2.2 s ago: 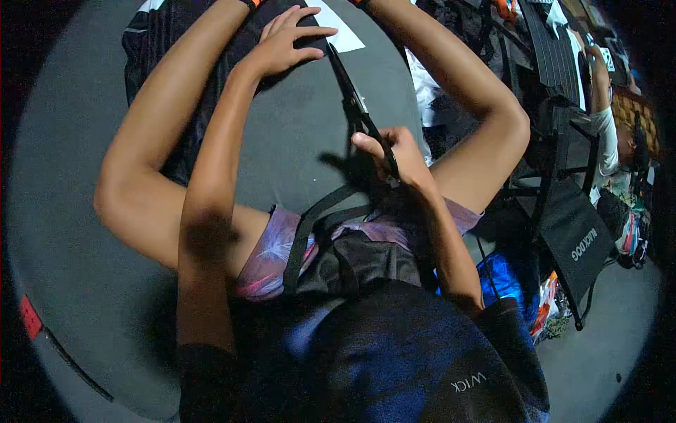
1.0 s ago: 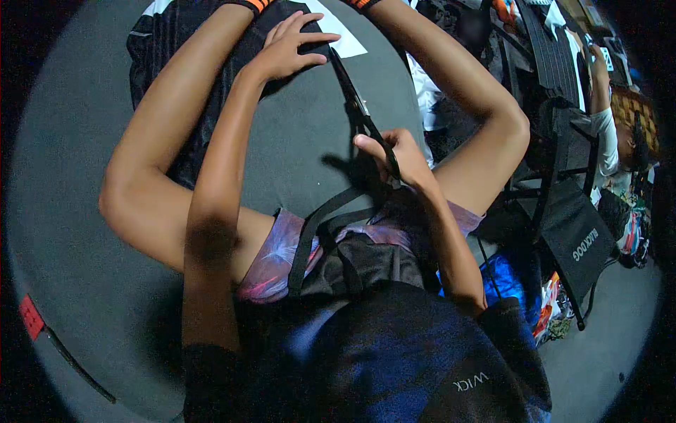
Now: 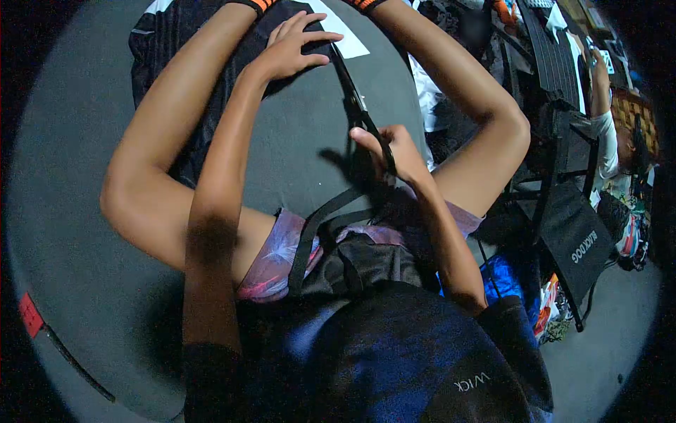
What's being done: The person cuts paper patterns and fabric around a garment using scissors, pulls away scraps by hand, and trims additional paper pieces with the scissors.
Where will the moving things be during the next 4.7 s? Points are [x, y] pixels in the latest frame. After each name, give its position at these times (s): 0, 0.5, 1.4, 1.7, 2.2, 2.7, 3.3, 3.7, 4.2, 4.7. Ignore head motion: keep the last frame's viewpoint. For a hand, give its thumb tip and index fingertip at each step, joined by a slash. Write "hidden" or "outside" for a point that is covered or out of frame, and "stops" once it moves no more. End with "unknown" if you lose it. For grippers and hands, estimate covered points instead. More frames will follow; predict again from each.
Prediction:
large black scissors: [362, 109] [365, 118] [361, 103] [364, 120] [377, 109] [376, 104] [367, 97] [368, 97] [364, 95] [363, 91]
right hand: [352, 135]/[369, 160] [359, 142]/[382, 165] [349, 127]/[373, 150] [369, 152]/[387, 179] [374, 137]/[395, 168] [365, 119]/[390, 145] [355, 110]/[372, 133] [356, 112]/[375, 135] [354, 103]/[374, 133] [354, 102]/[374, 129]

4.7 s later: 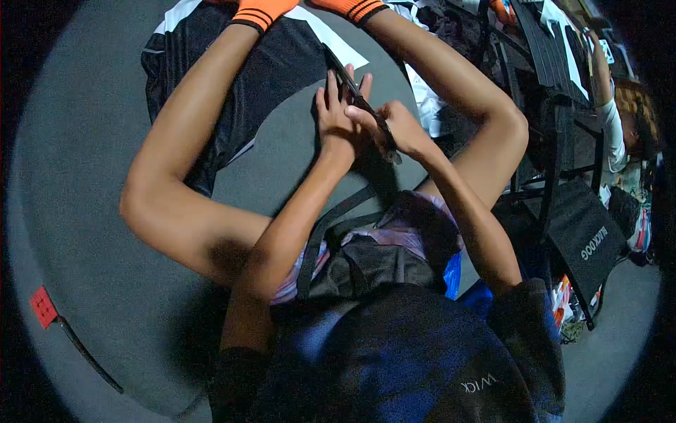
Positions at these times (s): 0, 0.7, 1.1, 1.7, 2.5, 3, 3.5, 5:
large black scissors: [361, 102] [360, 96] [359, 92] [357, 84] [354, 80] [352, 78] [350, 74] [348, 64]
right hand: [353, 112]/[375, 136] [348, 107]/[372, 130] [347, 103]/[371, 130] [345, 93]/[369, 119] [342, 91]/[373, 113] [337, 87]/[367, 109] [336, 78]/[367, 106] [331, 67]/[356, 96]

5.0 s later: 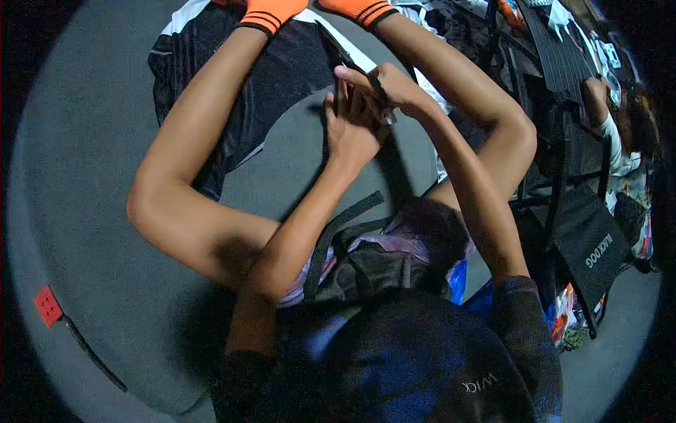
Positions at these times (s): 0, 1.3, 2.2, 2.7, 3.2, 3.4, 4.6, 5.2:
large black scissors: [357, 70] [349, 64] [342, 57] [335, 51] [329, 48] [324, 45] [314, 49] [312, 48]
left hand: [387, 116]/[371, 79] [389, 116]/[369, 80] [391, 118]/[367, 82] [389, 120]/[371, 88] [390, 118]/[371, 91] [392, 124]/[368, 95] [380, 119]/[371, 88] [384, 115]/[376, 81]
right hand: [340, 72]/[365, 101] [334, 67]/[360, 96] [327, 57]/[359, 90] [321, 52]/[351, 81] [320, 46]/[342, 78] [319, 32]/[329, 69] [294, 38]/[312, 69] [294, 40]/[308, 70]

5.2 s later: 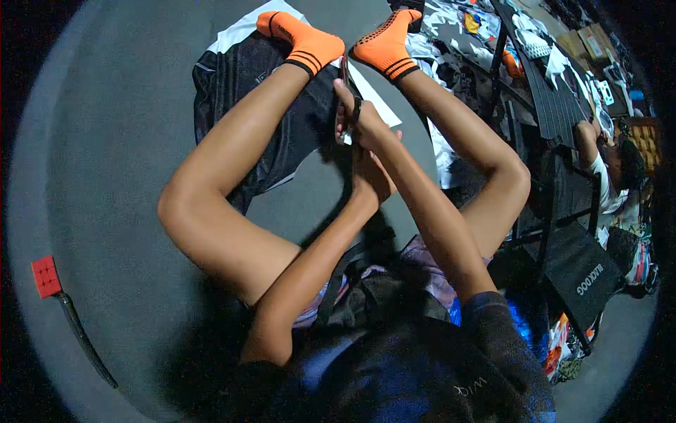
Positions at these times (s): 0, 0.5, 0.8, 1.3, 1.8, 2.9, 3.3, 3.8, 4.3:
large black scissors: [348, 95] [348, 99] [348, 99] [396, 132] [428, 153] [413, 225] [410, 247] [410, 251] [414, 251]
white triangular fabric piece: [377, 104] [377, 104] [379, 108] [374, 114] [399, 154] [389, 159] stops
left hand: [401, 160]/[396, 130] [405, 163]/[397, 131] [405, 164]/[397, 131] [400, 172]/[400, 146] [389, 191]/[393, 172] [379, 179]/[379, 158] [354, 216]/[352, 209] [352, 230]/[344, 225] [358, 216]/[353, 218]
right hand: [335, 86]/[342, 114] [332, 89]/[346, 119] [332, 90]/[344, 121] [399, 145]/[402, 173] [423, 166]/[427, 191] [410, 241]/[406, 259] [405, 281]/[406, 288] [408, 284]/[409, 290] [413, 277]/[417, 294]

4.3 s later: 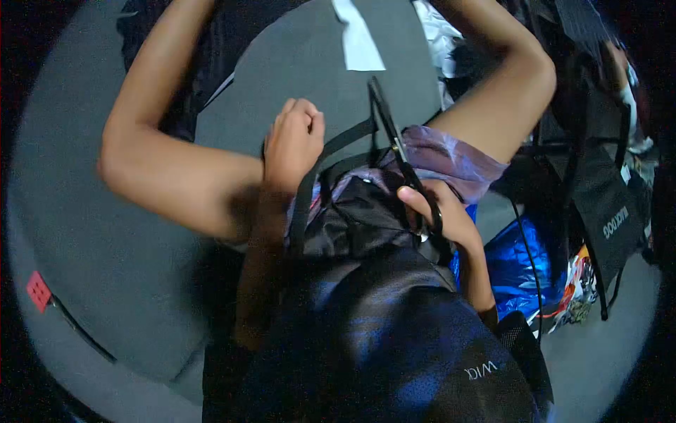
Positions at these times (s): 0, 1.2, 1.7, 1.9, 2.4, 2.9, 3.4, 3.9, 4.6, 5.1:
large black scissors: [400, 151] [389, 138] [391, 139] [389, 139] [387, 134] [388, 136] [385, 129] [386, 134] [380, 114] [375, 105]
left hand: [320, 111]/[313, 115] [349, 62]/[334, 29] [358, 64]/[355, 34] [355, 58]/[350, 31] [359, 42]/[351, 9] [355, 67]/[351, 23] [354, 69]/[345, 21] [353, 68]/[345, 16] [352, 69]/[344, 18] [349, 60]/[341, 18]
right hand: [399, 188]/[410, 211] [381, 183]/[394, 199] [386, 183]/[397, 198] [385, 181]/[396, 196] [379, 177]/[394, 196] [377, 178]/[394, 196] [373, 180]/[390, 191] [378, 184]/[389, 190] [366, 164]/[384, 173] [359, 152]/[374, 162]

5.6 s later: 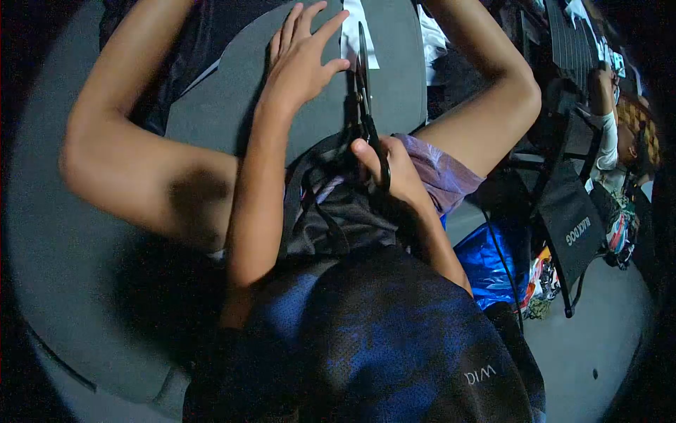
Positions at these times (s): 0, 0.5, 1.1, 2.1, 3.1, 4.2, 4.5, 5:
large black scissors: [367, 103] [364, 101] [362, 100] [362, 86] [362, 85] [368, 76] stops
right hand: [347, 145]/[355, 159] [345, 142]/[357, 162] [342, 140]/[355, 158] [345, 121]/[358, 143] [343, 121]/[359, 141] [354, 109]/[367, 130] [351, 107]/[367, 129] [355, 115]/[368, 133]

